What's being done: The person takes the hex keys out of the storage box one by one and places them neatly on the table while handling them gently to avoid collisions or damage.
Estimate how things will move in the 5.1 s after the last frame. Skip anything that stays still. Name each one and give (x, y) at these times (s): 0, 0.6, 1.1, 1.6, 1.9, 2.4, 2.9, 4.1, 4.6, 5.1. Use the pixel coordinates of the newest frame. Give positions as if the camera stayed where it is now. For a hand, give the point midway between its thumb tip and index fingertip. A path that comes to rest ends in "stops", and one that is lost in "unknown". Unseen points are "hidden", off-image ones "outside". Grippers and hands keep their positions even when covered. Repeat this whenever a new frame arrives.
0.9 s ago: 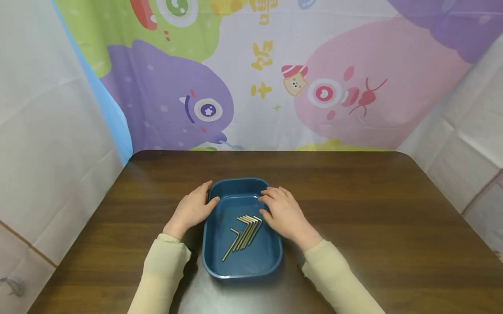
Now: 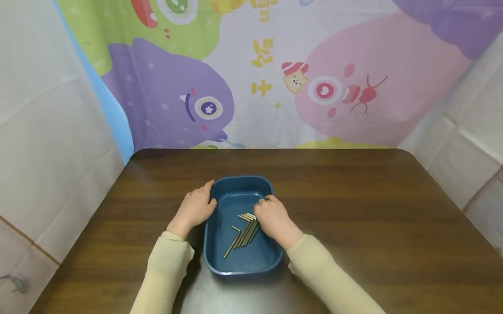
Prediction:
brass L-shaped hex key: (256, 230) (256, 230) (255, 231) (256, 232) (259, 237) (256, 236) (254, 235) (262, 216) (274, 208) (278, 204)
right hand: (258, 209) (257, 210) (256, 210) (256, 211) (256, 212) (252, 215) (252, 215) (260, 201) (270, 193) (275, 188)

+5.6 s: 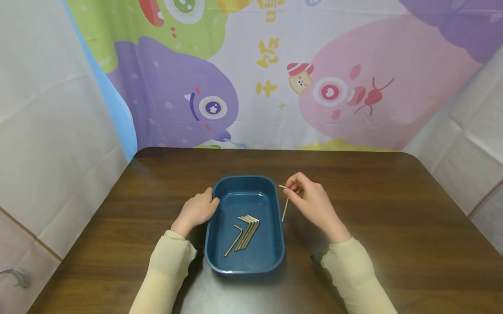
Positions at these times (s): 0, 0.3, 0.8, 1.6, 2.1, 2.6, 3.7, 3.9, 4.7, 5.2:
brass L-shaped hex key: (286, 204) (292, 203) (295, 203) (299, 208) (299, 214) (298, 222) (301, 224) stops
right hand: (282, 187) (286, 187) (287, 189) (288, 193) (287, 198) (286, 204) (291, 208) stops

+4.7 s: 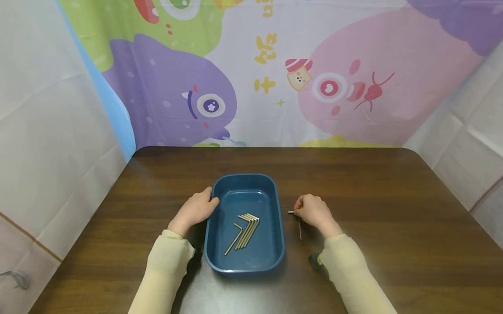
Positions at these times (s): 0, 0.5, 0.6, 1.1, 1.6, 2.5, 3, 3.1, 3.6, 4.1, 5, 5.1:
right hand: (291, 209) (291, 209) (291, 209) (292, 209) (292, 209) (286, 200) (277, 197) (275, 198) (258, 210) (249, 223) (253, 227) (253, 227)

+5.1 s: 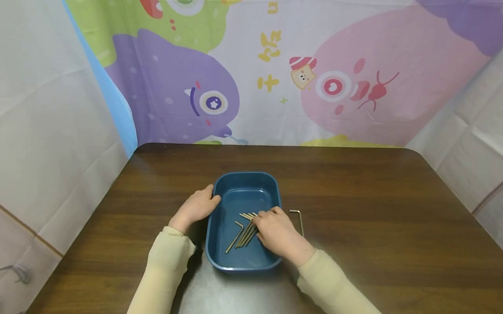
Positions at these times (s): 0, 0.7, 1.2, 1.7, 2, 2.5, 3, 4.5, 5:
brass L-shaped hex key: (253, 233) (255, 240) (256, 245) (255, 243) (255, 243) (261, 252) (263, 253) (260, 250) (254, 250)

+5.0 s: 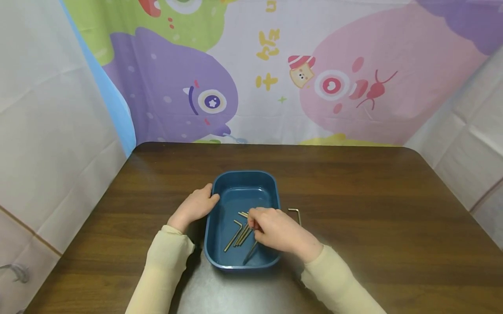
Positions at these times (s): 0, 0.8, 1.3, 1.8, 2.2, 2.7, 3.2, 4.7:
brass L-shaped hex key: (253, 249) (252, 243) (256, 237) (261, 232) (266, 226) (273, 218) (280, 213) (304, 207)
right hand: (252, 224) (251, 225) (252, 222) (256, 217) (261, 212) (265, 204) (272, 199) (293, 191)

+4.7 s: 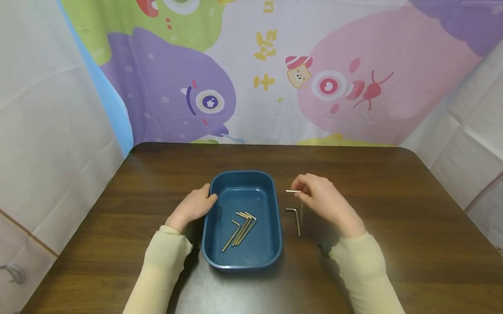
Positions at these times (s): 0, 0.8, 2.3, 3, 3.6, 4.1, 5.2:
brass L-shaped hex key: (302, 207) (305, 209) (309, 212) (311, 213) (310, 215) stops
right hand: (290, 191) (294, 195) (294, 197) (296, 198) (297, 200) stops

